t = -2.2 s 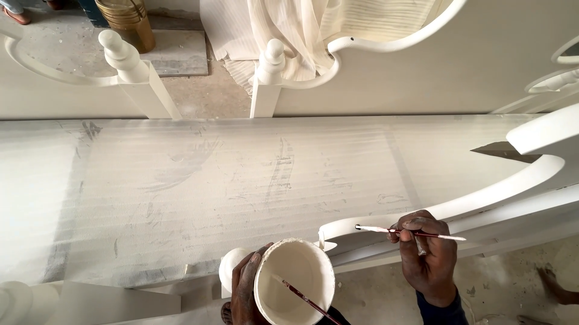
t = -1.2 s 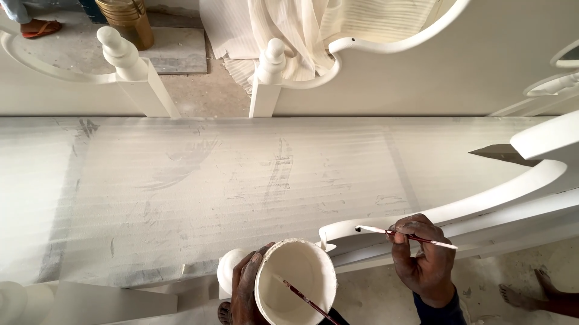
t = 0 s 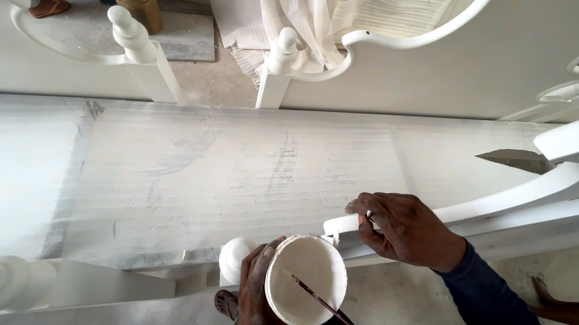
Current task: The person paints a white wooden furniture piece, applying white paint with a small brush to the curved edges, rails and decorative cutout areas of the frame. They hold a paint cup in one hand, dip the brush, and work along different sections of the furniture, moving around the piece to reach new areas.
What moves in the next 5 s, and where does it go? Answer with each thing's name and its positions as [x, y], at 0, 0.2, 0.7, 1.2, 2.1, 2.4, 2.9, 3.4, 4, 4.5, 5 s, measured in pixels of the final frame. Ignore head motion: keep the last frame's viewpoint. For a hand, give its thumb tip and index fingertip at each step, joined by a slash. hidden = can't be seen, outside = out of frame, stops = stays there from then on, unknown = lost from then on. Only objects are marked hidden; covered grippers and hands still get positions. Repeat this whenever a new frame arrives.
white paint cup: [306, 280] [307, 280] [310, 279] [313, 281] [318, 284] [320, 284] [322, 286] [322, 287] [323, 287] hidden hidden
thin paintbrush with white-coated ends: [369, 216] [368, 212] [371, 217] [393, 234] [398, 245] [398, 246] [398, 238] [399, 233] [402, 232] [403, 225] [458, 238]
left hand: [307, 288]/[268, 246] [313, 293]/[268, 247] [319, 294]/[273, 246] [326, 300]/[275, 248] [331, 304]/[279, 249] [333, 308]/[282, 250] [332, 304]/[285, 249] [336, 313]/[289, 251] [338, 312]/[290, 252] unknown
right hand: [361, 224]/[358, 208] [360, 218]/[360, 207] [362, 225]/[360, 200] [385, 242]/[380, 228] [394, 255]/[389, 242] [395, 255]/[390, 243] [390, 247]/[387, 232] [391, 236]/[392, 226] [391, 234]/[392, 222] [391, 228]/[392, 212] [446, 235]/[440, 227]

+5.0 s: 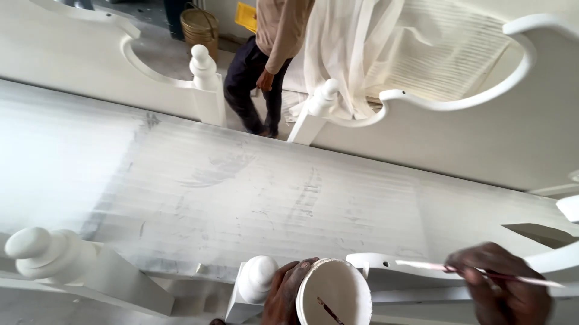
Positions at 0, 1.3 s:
thin paintbrush with white-coated ends: [478, 273] [378, 289]
right hand: [465, 269]/[459, 258] [363, 293]/[364, 280]

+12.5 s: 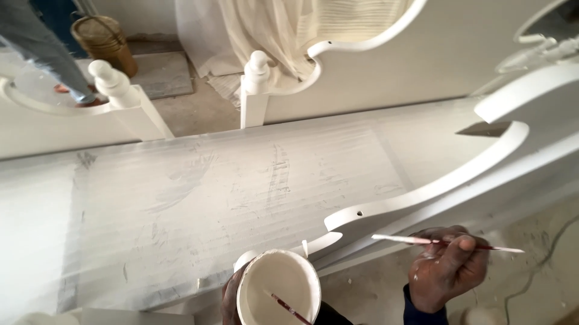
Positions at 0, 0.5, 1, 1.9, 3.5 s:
thin paintbrush with white-coated ends: [447, 243] [399, 270] [413, 310] outside [325, 279]
right hand: [467, 240]/[442, 240] [422, 266]/[403, 265] [441, 314]/[416, 307] [337, 324]/[343, 320] [331, 270]/[325, 271]

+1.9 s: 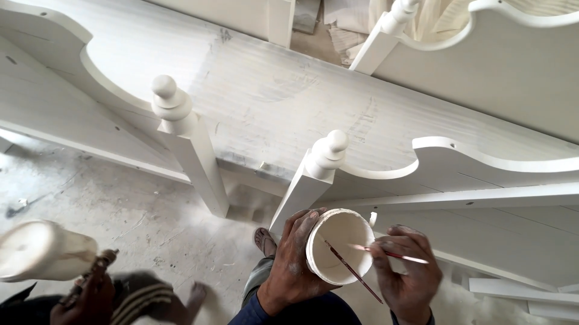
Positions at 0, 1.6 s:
white paint cup: [340, 246] [304, 262]
thin paintbrush with white-coated ends: [389, 254] [364, 227]
left hand: [352, 279]/[317, 214] [320, 283]/[266, 239]
right hand: [374, 243]/[379, 244] [373, 222]/[367, 220]

